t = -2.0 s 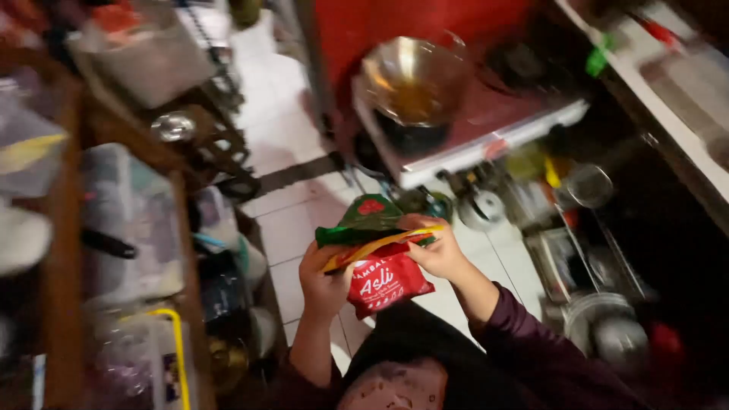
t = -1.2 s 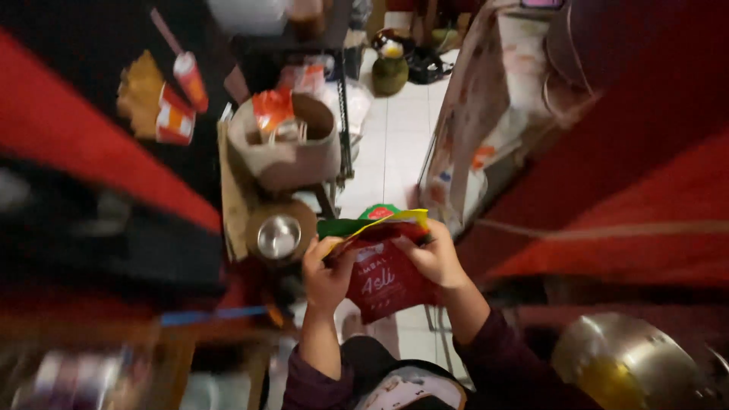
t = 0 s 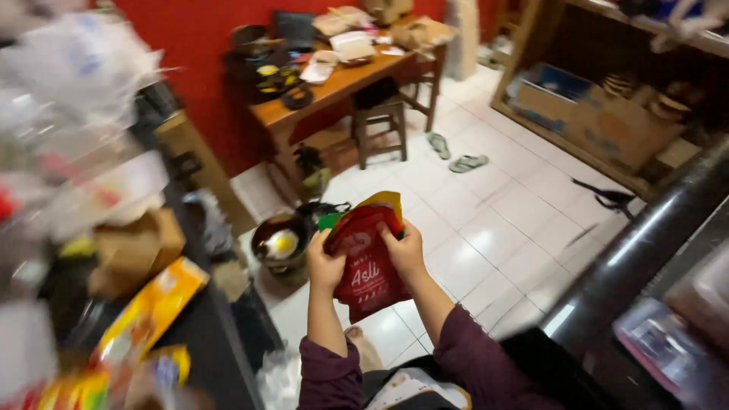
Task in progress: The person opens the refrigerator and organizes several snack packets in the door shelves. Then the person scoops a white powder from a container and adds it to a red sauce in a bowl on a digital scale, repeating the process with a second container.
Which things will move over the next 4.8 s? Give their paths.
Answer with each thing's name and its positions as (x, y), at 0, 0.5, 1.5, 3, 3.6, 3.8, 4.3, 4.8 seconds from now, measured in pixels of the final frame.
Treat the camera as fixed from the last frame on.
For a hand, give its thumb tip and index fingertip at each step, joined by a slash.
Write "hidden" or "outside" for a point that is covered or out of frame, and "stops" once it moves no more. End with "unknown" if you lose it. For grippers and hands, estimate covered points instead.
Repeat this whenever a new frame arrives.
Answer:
dark red Sambal Asli pouch: (370, 268) (427, 182) (589, 145) (481, 224) (453, 302) (446, 320) (444, 318) (449, 307)
green Del Monte ketchup pouch: (329, 221) (432, 127) (643, 102) (513, 236) (480, 313) (472, 327) (466, 331) (471, 321)
yellow and purple pouch: (385, 200) (433, 116) (646, 68) (512, 212) (472, 305) (466, 321) (459, 317) (463, 307)
refrigerator door: (592, 319) (592, 319) (558, 348) (316, 317) stops
left hand: (349, 240)/(341, 234) (423, 161)/(425, 153) (600, 139)/(610, 134) (498, 232)/(503, 234) (466, 307)/(470, 309) (456, 323)/(462, 325) (452, 320)/(456, 325) (452, 311)/(458, 320)
right hand: (376, 223)/(380, 228) (456, 170)/(462, 161) (689, 168)/(713, 178) (451, 214)/(442, 224) (430, 292)/(419, 303) (429, 294)/(422, 305) (463, 309)/(450, 326) (448, 300)/(448, 311)

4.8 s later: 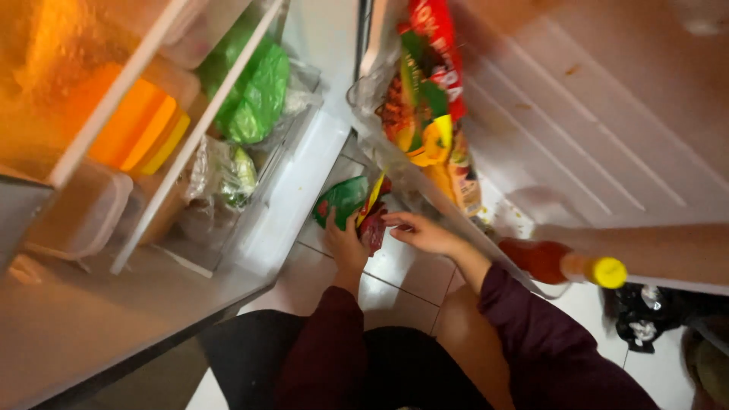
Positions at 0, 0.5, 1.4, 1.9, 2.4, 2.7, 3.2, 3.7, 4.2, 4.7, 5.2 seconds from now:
green Del Monte ketchup pouch: (341, 200) (338, 201) hidden hidden (323, 212) stops
yellow and purple pouch: (371, 199) (373, 220) stops
refrigerator door: (547, 148) (547, 148) (547, 148) (547, 148) (547, 148) (547, 148) (547, 148) (547, 148) (508, 123) (640, 143) (640, 143)
Mamayo 10% Extra pouch: (440, 63) (440, 63) (411, 68) (401, 73) (427, 100) (499, 131) (550, 143) stops
orange sauce pouch: (459, 177) (459, 177) (426, 109) (485, 168) (509, 181) (532, 202) (532, 197) (519, 179) (545, 214) (570, 196) (591, 215)
green and yellow soy sauce pouch: (419, 108) (419, 108) (382, 96) (358, 90) (378, 109) (444, 140) (414, 123) stops
left hand: (367, 231)/(356, 213) (361, 240)/(348, 216) (408, 116)/(387, 109) (384, 111)/(376, 106) (404, 125)/(392, 107) (451, 188)/(409, 135) (539, 180)/(516, 147) (524, 158)/(488, 148) (584, 191)/(538, 169) (568, 171)/(522, 169) (438, 170)/(380, 154)
right hand: (390, 232)/(381, 216) (398, 257)/(382, 246) (408, 126)/(427, 95) (502, 203)/(513, 205) (530, 215)/(528, 205) (544, 241)/(540, 231) (518, 258)/(538, 244) (626, 286)/(728, 284) (637, 254)/(714, 244) (560, 270)/(565, 238) (592, 260)/(582, 254)

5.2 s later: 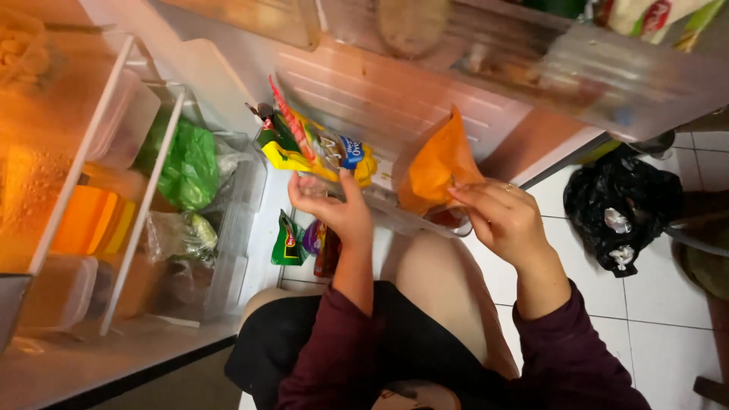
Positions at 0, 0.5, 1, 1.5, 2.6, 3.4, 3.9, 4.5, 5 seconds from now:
Mamayo 10% Extra pouch: (296, 128) (312, 133) (426, 158) (415, 161) (417, 171) (317, 140) stops
orange sauce pouch: (440, 165) (437, 170) (465, 181) (456, 150) hidden (395, 175) stops
small metal binder clip: hidden hidden hidden hidden hidden hidden hidden (357, 242) (377, 232)
left hand: (345, 174)/(291, 176) (335, 160)/(307, 152) (420, 194)/(423, 179) (416, 222)/(415, 162) (373, 163)/(376, 162) (372, 196)/(372, 188) (380, 258)/(380, 248) (299, 227)/(280, 216) (359, 267)/(349, 269)
right hand: (460, 199)/(450, 196) (456, 204)/(446, 203) (454, 205)/(446, 202) (449, 205)/(426, 183) (460, 195)/(459, 187) (418, 238)/(403, 221) (372, 260)/(362, 251) (355, 248)/(354, 240) (376, 236)/(377, 229)

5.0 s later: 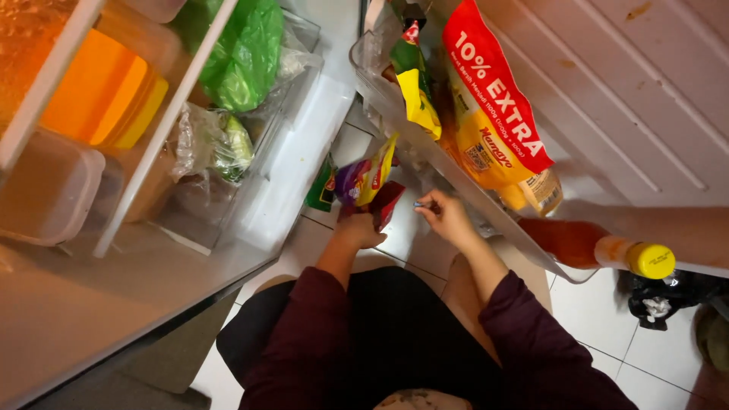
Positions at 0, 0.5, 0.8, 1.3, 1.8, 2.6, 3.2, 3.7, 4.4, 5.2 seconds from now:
yellow and purple pouch: (367, 177) (367, 177) (367, 177) (353, 168) (351, 159) (341, 158) stops
red-orange sauce pouch with green edge: (354, 212) (354, 212) (354, 212) hidden hidden hidden (357, 190) (352, 212) (352, 207) (355, 212)
refrigerator door: (592, 114) (592, 114) (592, 114) (605, 100) (613, 85) (608, 90) (599, 104) stops
small metal binder clip: (419, 205) (420, 203) (421, 201) hidden hidden hidden (398, 180) (362, 193) (359, 188) hidden
left hand: (387, 237)/(372, 232) (391, 223)/(382, 228) (406, 192)/(406, 188) (392, 146)/(387, 145) (391, 142)/(385, 135) (384, 145)/(380, 136) (345, 191)/(341, 193) (351, 214)/(349, 190) (352, 202)/(340, 190) (357, 207)/(354, 204)
right hand: (417, 209)/(421, 201) (418, 207)/(422, 199) (421, 205)/(426, 198) (438, 183)/(439, 186) (477, 183)/(458, 182) (491, 176)/(456, 180) (396, 189)/(399, 175) (362, 206)/(362, 195) (361, 195)/(361, 185) (361, 203)/(361, 197)

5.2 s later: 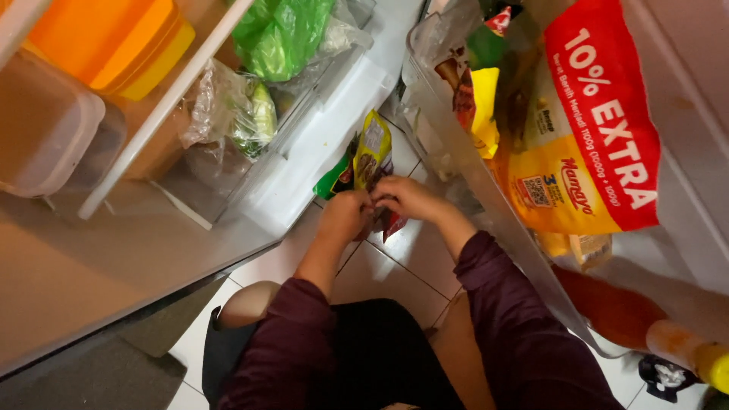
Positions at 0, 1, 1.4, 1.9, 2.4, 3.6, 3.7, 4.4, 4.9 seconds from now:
yellow and purple pouch: (372, 151) (372, 151) (372, 151) (372, 151) (372, 151) (367, 164) (464, 144) (498, 5) (514, 41)
red-orange sauce pouch with green edge: (368, 216) (326, 234) (361, 91) outside (439, 30) stops
green and yellow soy sauce pouch: (483, 91) (448, 79) (490, 102) (512, 104) (463, 112) (520, 98) (545, 111) (514, 138) (529, 136)
left hand: (370, 210)/(368, 206) (311, 191)/(324, 172) outside outside (331, 136)/(325, 139) (332, 198)/(332, 181) (385, 180)/(387, 162) (458, 75)/(443, 45) (444, 122)/(454, 57)
right hand: (376, 207)/(377, 201) (442, 116)/(481, 78) (506, 149)/(493, 144) (495, 150)/(482, 143) (436, 174)/(498, 136) (493, 144)/(491, 125) (513, 155)/(506, 134) (478, 150)/(486, 140) (508, 146)/(502, 138)

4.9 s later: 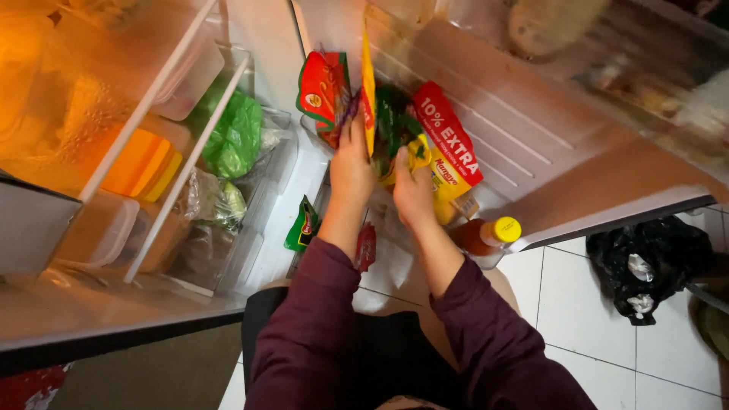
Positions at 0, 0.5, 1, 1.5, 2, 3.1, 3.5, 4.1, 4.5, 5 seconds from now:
green Del Monte ketchup pouch: (303, 227) (303, 227) (303, 227) (302, 229) (309, 238) (394, 137) (379, 136) (387, 152) (421, 120) (420, 114)
yellow and purple pouch: (364, 91) (347, 95) (335, 91) stops
Mamayo 10% Extra pouch: (447, 146) (447, 146) (447, 146) (447, 146) (447, 146) (425, 151) (436, 149) (453, 144) (465, 142) (465, 148)
orange sauce pouch: (458, 208) (458, 208) (458, 208) (458, 208) (458, 208) (458, 208) (458, 208) (467, 189) (474, 174) (477, 174)
green and yellow soy sauce pouch: (401, 134) (389, 81) (369, 117) (358, 122) stops
left hand: (367, 156)/(355, 117) (373, 164)/(357, 129) (322, 199)/(314, 183) (312, 240)/(306, 248) (296, 254)/(297, 248) (416, 184)/(372, 152) (402, 183)/(354, 164) (383, 189)/(357, 159) (410, 168)/(402, 137) (437, 180)/(392, 136)
right hand: (398, 147)/(400, 149) (403, 97)/(392, 107) (374, 141)/(377, 121) (358, 248)/(349, 232) (350, 276)/(347, 235) (414, 187)/(408, 160) (415, 147)/(405, 131) (394, 122)/(398, 112) (499, 153)/(504, 128) (465, 202)/(484, 172)

